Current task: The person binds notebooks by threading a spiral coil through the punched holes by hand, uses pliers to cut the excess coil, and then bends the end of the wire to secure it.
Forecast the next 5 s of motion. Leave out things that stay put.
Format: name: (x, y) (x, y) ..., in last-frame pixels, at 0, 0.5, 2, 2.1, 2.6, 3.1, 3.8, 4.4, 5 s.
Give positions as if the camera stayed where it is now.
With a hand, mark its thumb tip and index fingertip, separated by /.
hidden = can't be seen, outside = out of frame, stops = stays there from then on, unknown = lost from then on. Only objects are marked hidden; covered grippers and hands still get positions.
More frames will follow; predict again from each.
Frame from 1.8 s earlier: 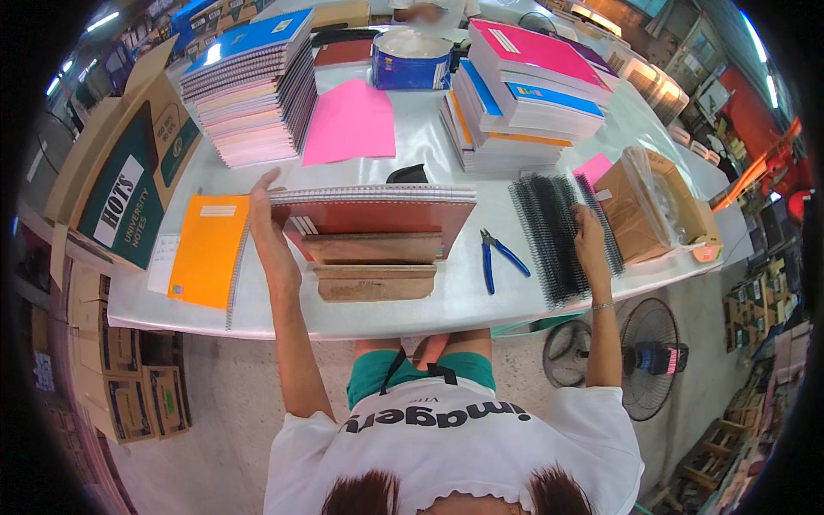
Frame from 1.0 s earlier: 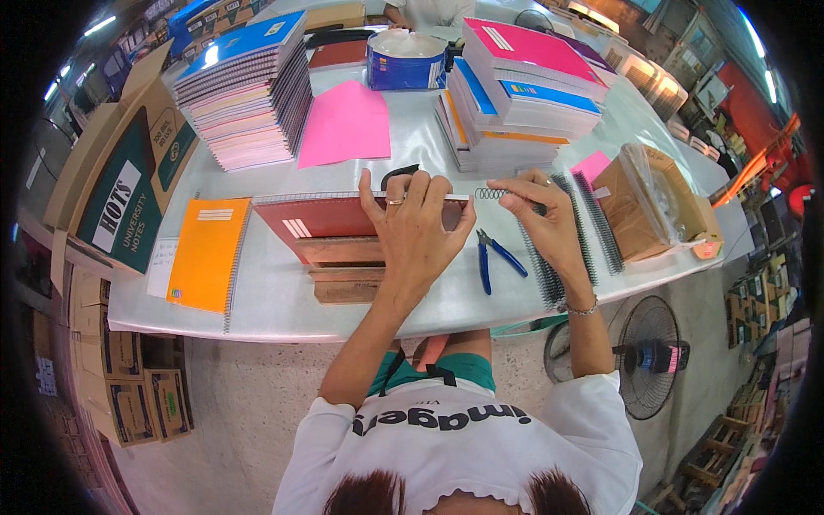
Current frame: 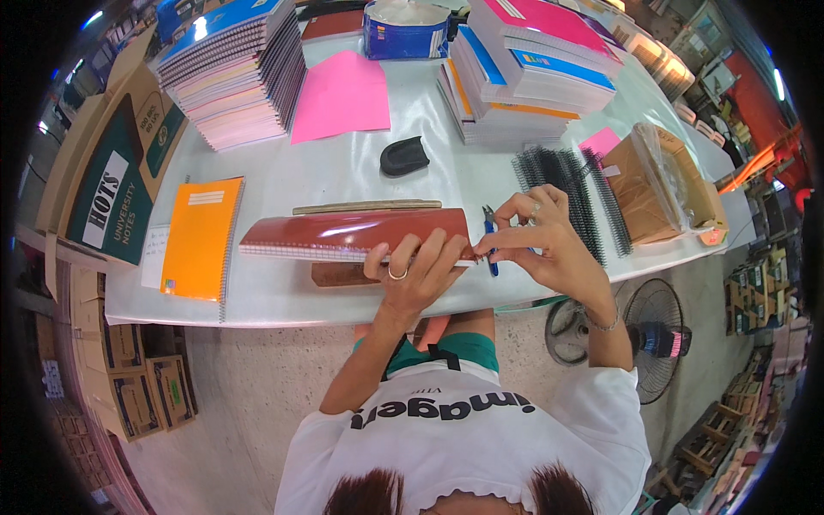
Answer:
brown notebook: (354, 234) (356, 198) (327, 203) (327, 203) (334, 199) (332, 204) (324, 203) (321, 205) (409, 199)
black spiral coil: (489, 254) (493, 181) (510, 213) (513, 227) (512, 196) (555, 195) (542, 206) (514, 197) (520, 189)
black rubber pad: (404, 156) (404, 156) (404, 156) (398, 157) (447, 135) (484, 165) (507, 201) (476, 188) (432, 199)
left hand: (469, 255)/(455, 237) (481, 193)/(461, 165) (465, 222)/(467, 203) (468, 218)/(471, 198) (472, 198)/(469, 179) (458, 190)/(416, 181) (455, 204)/(415, 189) (455, 200)/(418, 164) (434, 196)/(388, 180)
right hand: (503, 253)/(487, 247) (495, 188)/(491, 182) (406, 181)/(422, 147) (415, 185)/(425, 154) (493, 152)/(451, 141) (499, 161)/(499, 164) (494, 155)/(494, 165) (449, 174)/(458, 175) (455, 158)/(466, 171)

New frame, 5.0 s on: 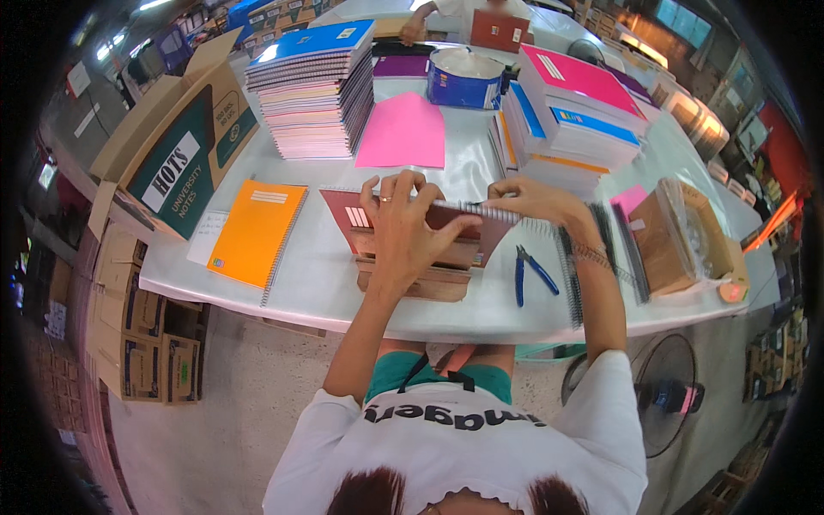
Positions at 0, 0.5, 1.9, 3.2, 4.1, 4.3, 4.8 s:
brown notebook: (453, 224) (444, 219) (429, 215) (437, 219) (431, 211) (429, 212) (421, 212)
black spiral coil: (547, 229) (540, 223) (479, 188) (483, 194) (465, 186) (455, 190) (442, 186)
black rubber pad: (474, 203) (471, 197) hidden (468, 174) (454, 147) (451, 140) (435, 153)
left hand: (474, 225)/(437, 206) (470, 217)/(438, 193) (416, 198)/(373, 184) (430, 205)/(400, 188) (405, 197)/(378, 173) (394, 198)/(363, 173) (376, 192)/(349, 164)
right hand: (495, 197)/(503, 210) (484, 198)/(489, 205) (457, 158)/(455, 176) (483, 151)/(493, 176) (440, 176)/(450, 181) (454, 138)/(443, 163) (424, 172)/(431, 175)

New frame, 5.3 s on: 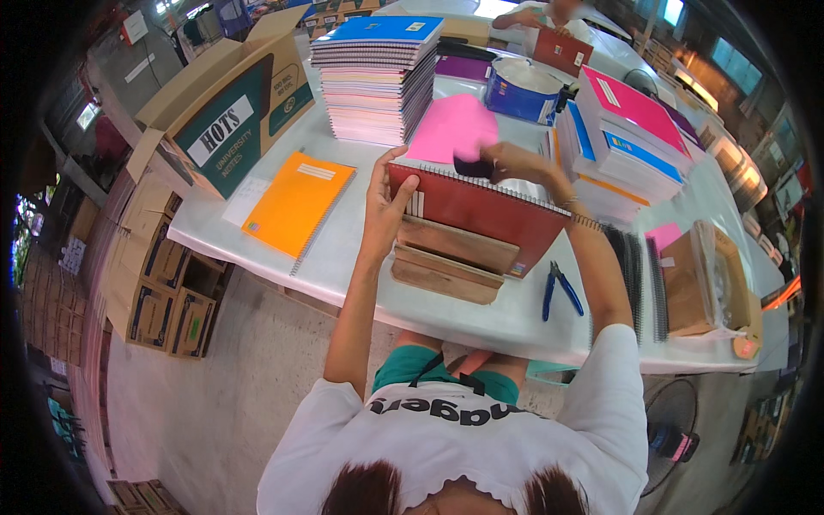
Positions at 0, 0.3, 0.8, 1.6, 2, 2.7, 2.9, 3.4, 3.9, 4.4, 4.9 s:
brown notebook: (474, 209) (474, 207) (469, 210) (471, 226) (477, 227) (484, 226) (488, 225) (485, 226) (452, 199) (287, 210) (298, 206)
black spiral coil: (496, 189) (493, 187) (487, 191) (482, 205) (489, 207) (489, 206) (492, 205) (488, 203) (445, 153) (322, 226) hidden
black rubber pad: (472, 166) (461, 161) (437, 151) (534, 184) stops
blue-handled pliers: (556, 285) (556, 285) (556, 285) (546, 287) (494, 274) (390, 252) (390, 249) (402, 266) (562, 279) stops
left hand: (416, 181)/(404, 154) (413, 177)/(400, 148) (407, 178)/(394, 148) (409, 218)/(401, 197) (414, 211)/(414, 197) (409, 232)/(422, 208) (409, 231)/(423, 209) (408, 230)/(419, 208) (355, 191)/(355, 181) (233, 220)/(229, 215) (261, 214)/(232, 214)
right hand: (483, 152)/(477, 160) (461, 162)/(472, 172) (457, 124)/(441, 151) (544, 275)/(566, 257) (497, 297)/(522, 262) (401, 283)/(415, 238) (407, 275)/(422, 234) (425, 272)/(420, 249) (560, 284)/(571, 268) (677, 240)/(682, 229) (705, 206)/(706, 196)

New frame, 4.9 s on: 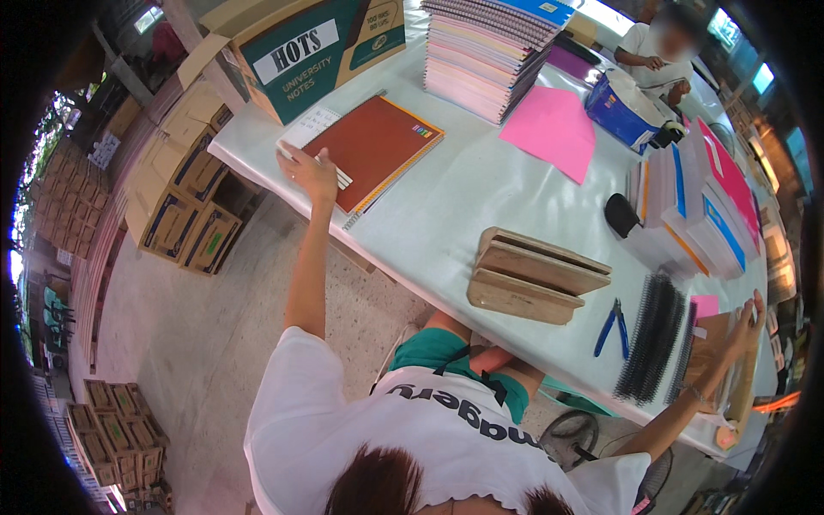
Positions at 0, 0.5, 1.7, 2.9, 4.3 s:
wooden slotted stand: (533, 276) (533, 276) (533, 276) (537, 271) (601, 296)
left hand: (324, 149)/(292, 141) (403, 175)/(404, 155) (433, 278)/(437, 288) (493, 253)/(498, 203) (615, 216)/(621, 188)
right hand: (752, 300)/(756, 292) (766, 256)/(767, 254) (722, 204)/(727, 187) (723, 193)/(724, 191) (748, 191)/(752, 165)

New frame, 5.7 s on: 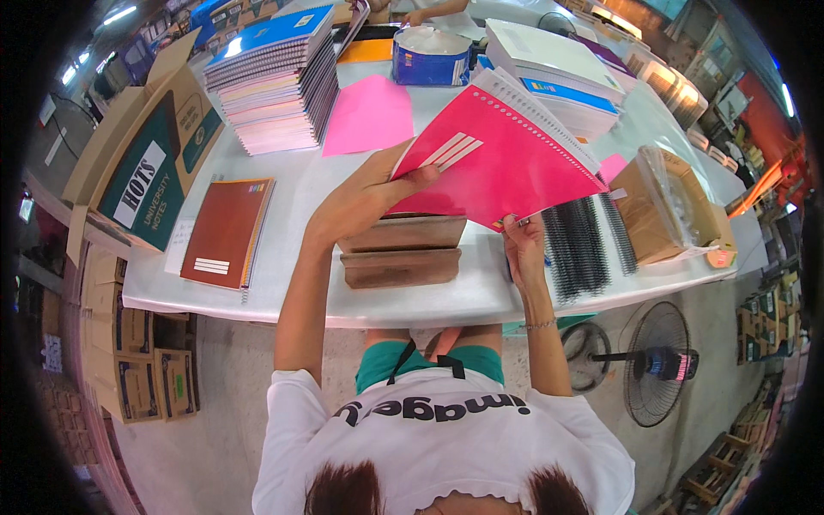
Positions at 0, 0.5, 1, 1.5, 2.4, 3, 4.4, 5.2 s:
black rubber pad: (465, 148) (465, 148) (465, 148) (465, 148) (465, 148) (465, 148) (465, 148) (467, 181)
pink notebook: (496, 157) (387, 204) (390, 202) (390, 202) (375, 204) (372, 238) (373, 201) (361, 202)
black spiral coil: hidden hidden hidden (602, 211) (507, 197) (502, 245) (501, 215) (512, 241)
left hand: (444, 168)/(433, 172) (346, 230)/(324, 204) (300, 177)/(289, 152) (284, 171)/(291, 158) (482, 214)/(467, 205) (463, 277)/(459, 263) (482, 218)/(485, 183) (479, 240)/(478, 224)
right hand: (507, 216)/(514, 194) (468, 256)/(465, 224) (588, 199)/(595, 194) (597, 193)/(600, 189) (507, 206)/(498, 184) (494, 266)/(473, 260) (483, 194)/(486, 201) (477, 212)/(469, 184)

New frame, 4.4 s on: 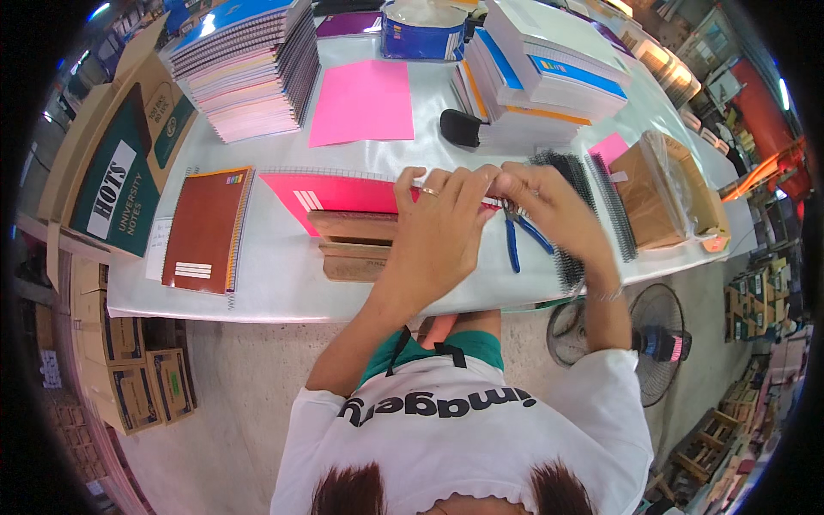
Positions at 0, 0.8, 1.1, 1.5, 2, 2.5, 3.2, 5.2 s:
black rubber pad: (460, 127) (463, 161) (471, 164) (471, 161) (512, 165) (518, 169) (536, 155) (472, 173)
pink notebook: (367, 194) (353, 194) (353, 192) (359, 190) (364, 188) (364, 188) (343, 198) (391, 195)
black spiral coil: (510, 206) (524, 236) (509, 216) (526, 210) (531, 210) (532, 215) (530, 200) (502, 206)
left hand: (491, 212)/(496, 173) (486, 235)/(487, 218) (489, 222)/(487, 205) (479, 209)/(486, 194) (486, 201)/(487, 189) (488, 202)/(480, 186) (478, 189)/(442, 168) (432, 194)/(383, 137)
right hand: (491, 184)/(493, 190) (473, 194)/(465, 163) (481, 194)/(474, 164) (476, 182)/(470, 161) (558, 158)/(497, 135) (573, 138)/(491, 150) (601, 131)/(503, 149) (470, 142)/(440, 170)

